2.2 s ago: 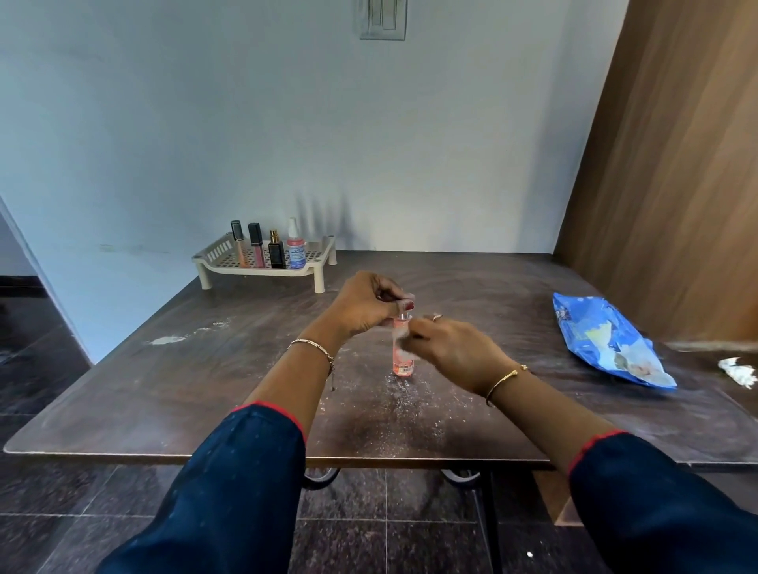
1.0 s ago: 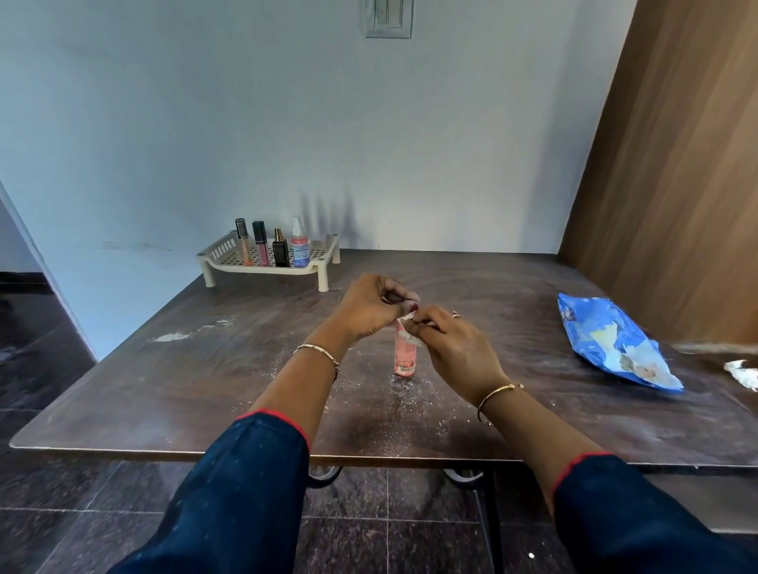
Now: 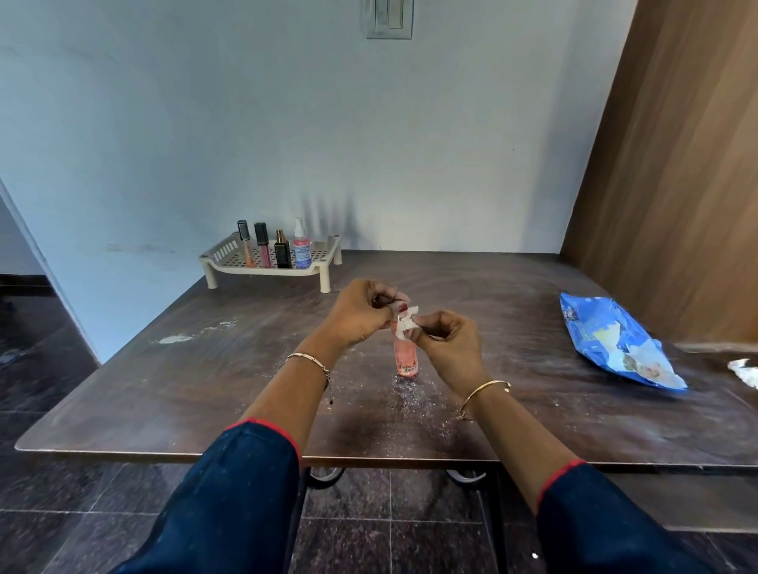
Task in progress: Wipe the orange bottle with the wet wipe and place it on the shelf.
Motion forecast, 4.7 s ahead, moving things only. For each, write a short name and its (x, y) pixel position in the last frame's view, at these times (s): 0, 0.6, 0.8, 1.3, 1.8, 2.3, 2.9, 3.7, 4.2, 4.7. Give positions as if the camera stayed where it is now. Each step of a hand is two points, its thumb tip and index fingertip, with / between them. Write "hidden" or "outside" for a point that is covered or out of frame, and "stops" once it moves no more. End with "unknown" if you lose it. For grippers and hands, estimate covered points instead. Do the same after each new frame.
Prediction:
orange spray bottle: (405, 349) (405, 352) (401, 340) (405, 329) (414, 313) (416, 334) (424, 334) (435, 318) (432, 334) (444, 340)
white wet wipe: (406, 322) (399, 334) (403, 353) (406, 335) (443, 379) (462, 364) (427, 343) (456, 367) (468, 376) (456, 347)
left hand: (402, 310)/(405, 304) (400, 313)/(401, 306) (399, 315)/(399, 305) (402, 299)/(405, 291) (369, 278)/(376, 266) (384, 301)/(387, 283) (414, 313)/(416, 303) (441, 352)/(442, 326) (453, 364)/(443, 343) (459, 355)/(444, 342)
right hand: (405, 333)/(412, 324) (395, 342)/(411, 327) (398, 356)/(414, 340) (403, 338)/(411, 331) (419, 389)/(408, 373) (458, 363)/(470, 350) (419, 347)/(435, 344) (452, 367)/(439, 356) (448, 374)/(454, 362) (458, 350)/(454, 326)

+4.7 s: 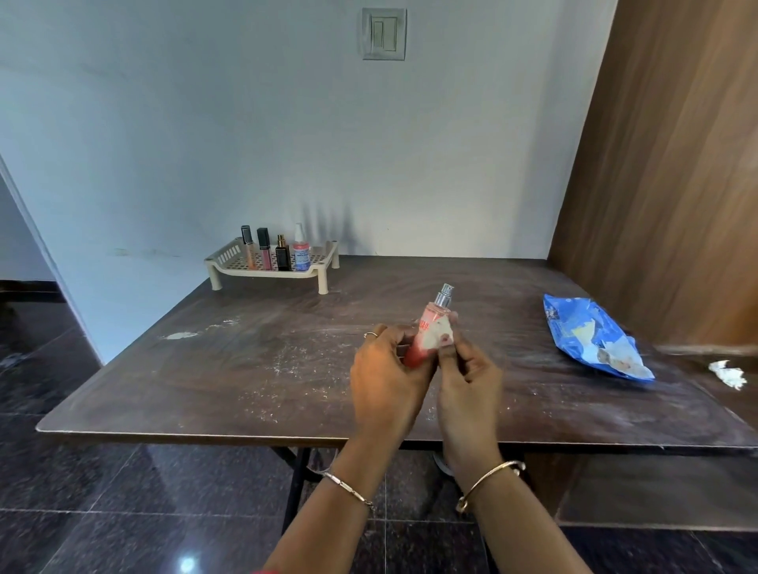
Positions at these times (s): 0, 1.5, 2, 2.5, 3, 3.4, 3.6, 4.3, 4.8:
orange spray bottle: (428, 329) (400, 345) (407, 346) (397, 328) (410, 342) (405, 334) (378, 315) (224, 239) (234, 250)
white wet wipe: (437, 334) (407, 333) (400, 325) (422, 366) (475, 358) (471, 363) stops
left hand: (441, 343)/(428, 332) (389, 329)/(421, 323) (410, 326)/(428, 319) (384, 313)/(408, 311) (421, 322)/(420, 321) (415, 312)/(408, 311) (386, 297)/(379, 295) (227, 225)/(213, 223) (237, 239)/(224, 236)
right hand: (441, 338)/(437, 317) (421, 333)/(414, 336) (421, 331)/(411, 320) (436, 367)/(428, 354) (492, 351)/(488, 348) (479, 319)/(459, 310) (405, 283)/(393, 271) (285, 248)/(272, 248) (298, 267)/(287, 266)

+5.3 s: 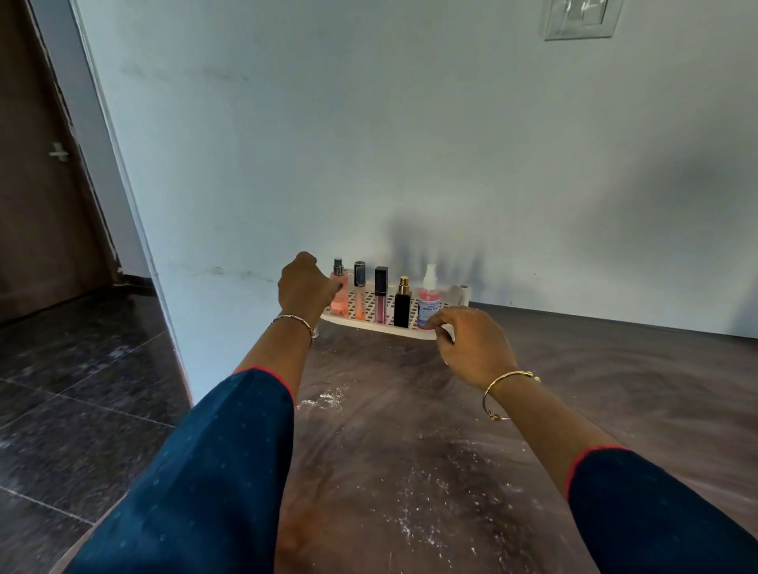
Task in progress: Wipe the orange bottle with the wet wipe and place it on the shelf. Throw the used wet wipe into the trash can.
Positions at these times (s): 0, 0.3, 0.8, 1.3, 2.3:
left hand: (343, 282)/(313, 263) (358, 303)/(330, 279) (581, 480)/(545, 457) outside unknown
right hand: (439, 328)/(424, 323) (471, 351)/(454, 348) (742, 521)/(692, 482) outside unknown

